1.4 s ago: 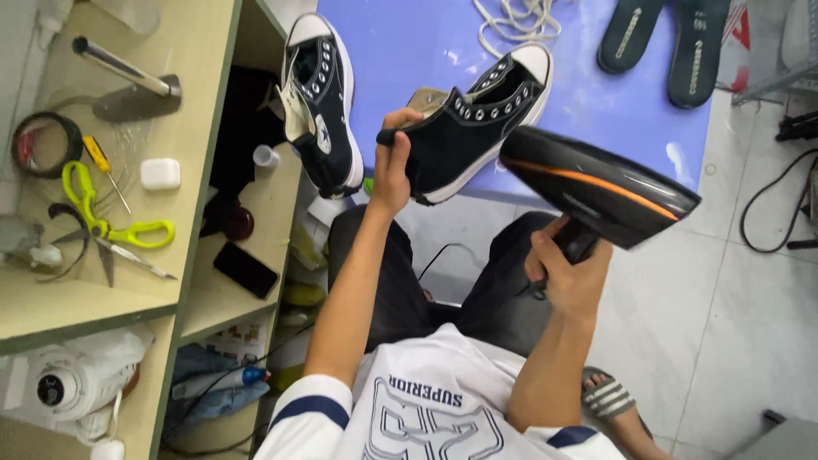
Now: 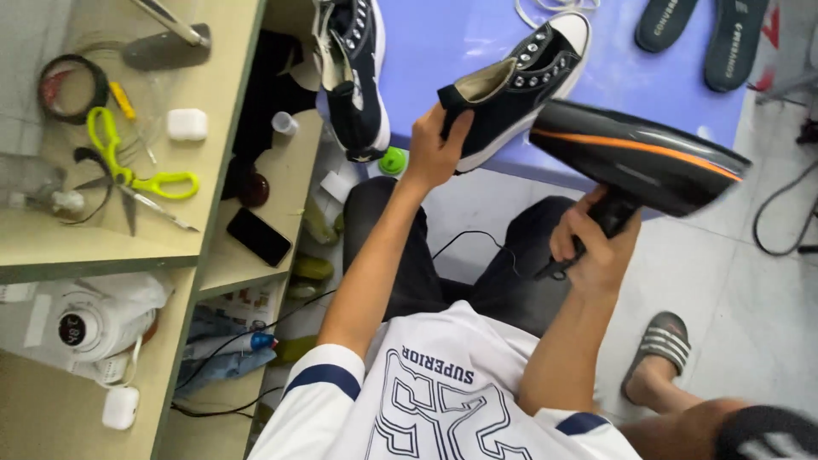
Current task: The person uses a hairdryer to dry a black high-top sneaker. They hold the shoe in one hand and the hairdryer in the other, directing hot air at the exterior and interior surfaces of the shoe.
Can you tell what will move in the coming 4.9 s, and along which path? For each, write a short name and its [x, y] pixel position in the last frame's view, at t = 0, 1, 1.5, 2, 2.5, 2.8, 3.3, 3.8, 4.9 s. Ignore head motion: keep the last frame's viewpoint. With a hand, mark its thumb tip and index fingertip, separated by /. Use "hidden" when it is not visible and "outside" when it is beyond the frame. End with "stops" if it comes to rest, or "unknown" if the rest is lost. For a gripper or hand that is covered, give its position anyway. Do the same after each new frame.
black hairdryer with orange stripe: [636, 164] [597, 157] [617, 172] [645, 162] [655, 167] [649, 178] [734, 216] [582, 195] [613, 175]
black high-top sneaker: [511, 92] [500, 99] [500, 104] [506, 95] [502, 109] [502, 109] [513, 106] [487, 116] [487, 115]
left hand: [469, 106]/[465, 119] [458, 114]/[459, 125] [430, 110]/[444, 107] [451, 95]/[457, 81] [436, 135]/[506, 92] [456, 98]/[478, 100] [552, 32]/[532, 38] [538, 64]/[526, 65] [504, 60]/[487, 87]
right hand: [571, 203]/[589, 200] [540, 208]/[559, 201] [557, 209]/[570, 209] [572, 209]/[586, 207] [581, 214]/[595, 206] [584, 224]/[600, 215] [632, 244]/[658, 243] [550, 222]/[562, 247] [556, 211]/[563, 238]

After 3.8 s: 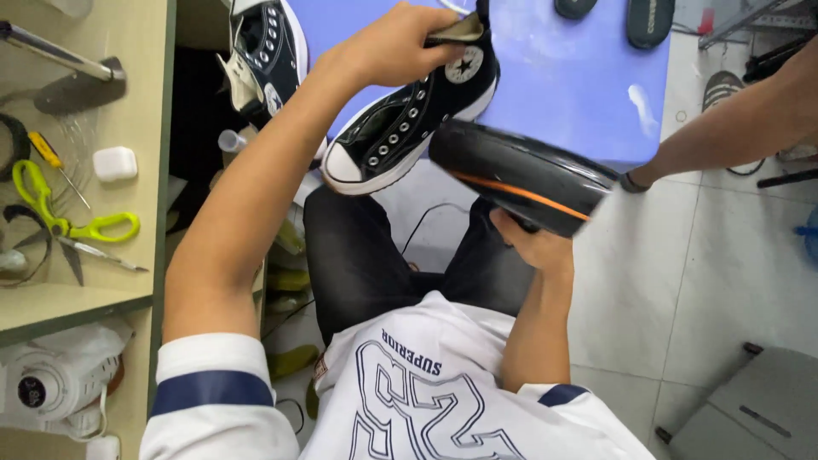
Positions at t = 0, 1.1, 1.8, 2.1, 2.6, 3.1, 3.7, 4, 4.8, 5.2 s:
black hairdryer with orange stripe: [524, 176] [550, 152] [565, 138] [587, 134] [612, 118] [614, 105] [640, 112] [652, 103] [550, 153] [504, 148]
black high-top sneaker: [415, 112] [414, 112] [433, 109] [433, 104] [437, 107] [431, 104] [432, 108] [425, 109] [405, 104] [412, 96]
left hand: [460, 51]/[449, 54] [422, 53]/[414, 82] [431, 24]/[412, 63] [429, 27]/[409, 65] [459, 28]/[460, 6] [463, 13]/[476, 17] [431, 60]/[463, 43] [417, 48]/[458, 34] [397, 58]/[379, 36] [404, 47]/[441, 53]
right hand: [498, 208]/[513, 231] [503, 195]/[513, 221] [512, 177]/[523, 172] [521, 178]/[531, 171] [536, 162]/[552, 157] [542, 157]/[554, 149] [579, 168]/[587, 158] [564, 165]/[585, 153] [502, 210]/[513, 201] [464, 204]/[476, 224]

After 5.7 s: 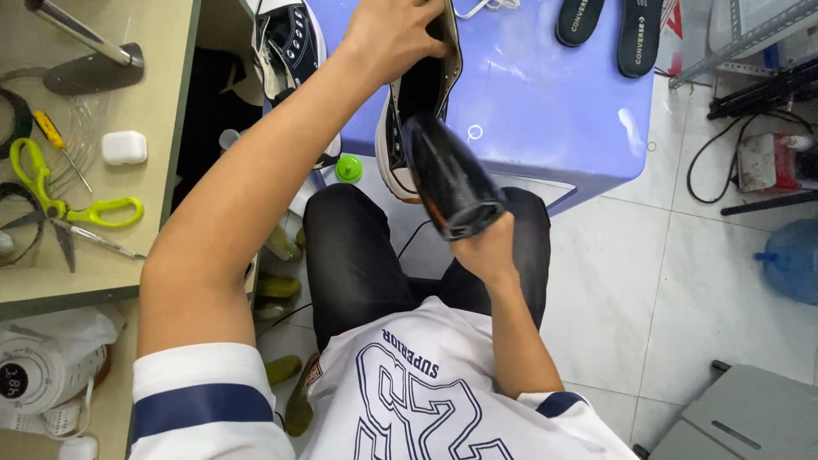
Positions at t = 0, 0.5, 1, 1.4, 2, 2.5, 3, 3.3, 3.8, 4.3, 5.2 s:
black hairdryer with orange stripe: [452, 179] [444, 173] [461, 160] [464, 141] [469, 155] [481, 157] [486, 160] [466, 168] [475, 153] [476, 157] [489, 158]
black high-top sneaker: [419, 97] [418, 79] [416, 92] stops
left hand: [411, 60]/[448, 57] [409, 24]/outside [357, 73]/[379, 85] [404, 238]/[412, 259] [422, 243]/[428, 251] [423, 247]/[429, 254] stops
right hand: [452, 219]/[461, 216] [445, 212]/[465, 218] [446, 189]/[455, 203] [443, 175]/[456, 200] [456, 191]/[459, 186] [455, 192]/[460, 204] [455, 197]/[468, 175] [451, 194]/[454, 176] [446, 180]/[456, 161] [458, 190]/[471, 163] [466, 193]/[471, 195]

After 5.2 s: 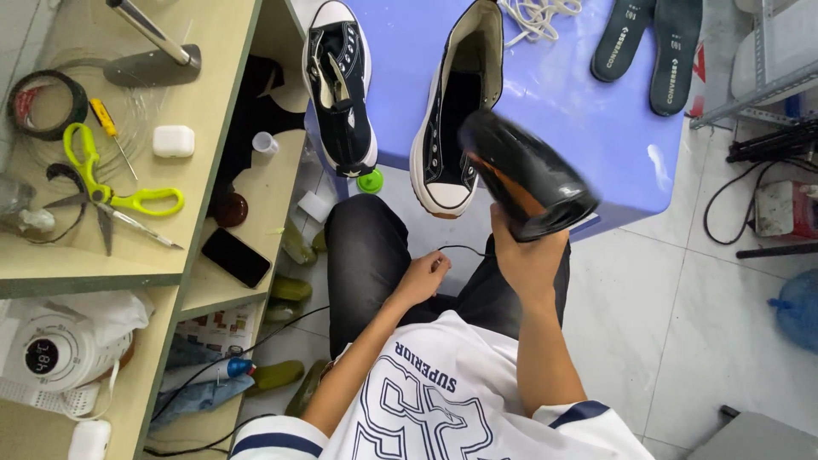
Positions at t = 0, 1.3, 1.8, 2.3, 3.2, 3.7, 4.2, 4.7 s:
black hairdryer with orange stripe: [527, 176] [520, 179] [510, 182] [523, 182] [545, 188] [574, 204] [570, 203] [539, 191]
left hand: [445, 263]/[449, 269] [445, 263]/[448, 269] [445, 264]/[448, 271] [444, 263]/[448, 268] [432, 174]/[439, 166] [478, 102]/[484, 74] [469, 135]/[480, 106] [452, 229]/[469, 215]
right hand: [500, 209]/[505, 210] [494, 211]/[500, 230] [489, 202]/[494, 198] [490, 213]/[496, 201] [510, 211]/[521, 196] [534, 215]/[522, 249] [522, 222]/[517, 249] [510, 214]/[515, 207]

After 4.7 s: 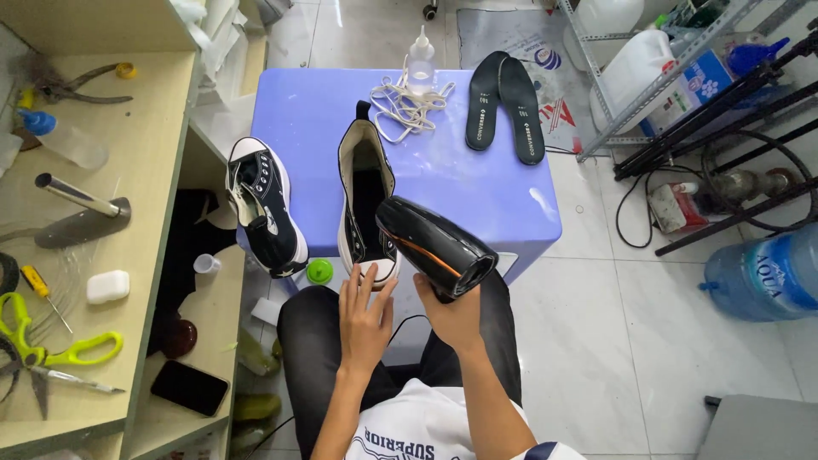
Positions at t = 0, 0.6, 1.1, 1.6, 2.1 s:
black hairdryer with orange stripe: [435, 247] [414, 252] [416, 245] [368, 206] [444, 189]
left hand: [385, 297]/[395, 281] [382, 292]/[396, 281] [381, 283]/[394, 275] [393, 297]/[391, 277] [315, 347]/[332, 332]
right hand: [419, 272]/[419, 265] [401, 272]/[403, 277] [409, 276]/[416, 270] [379, 231]/[392, 232] [452, 223]/[458, 208]

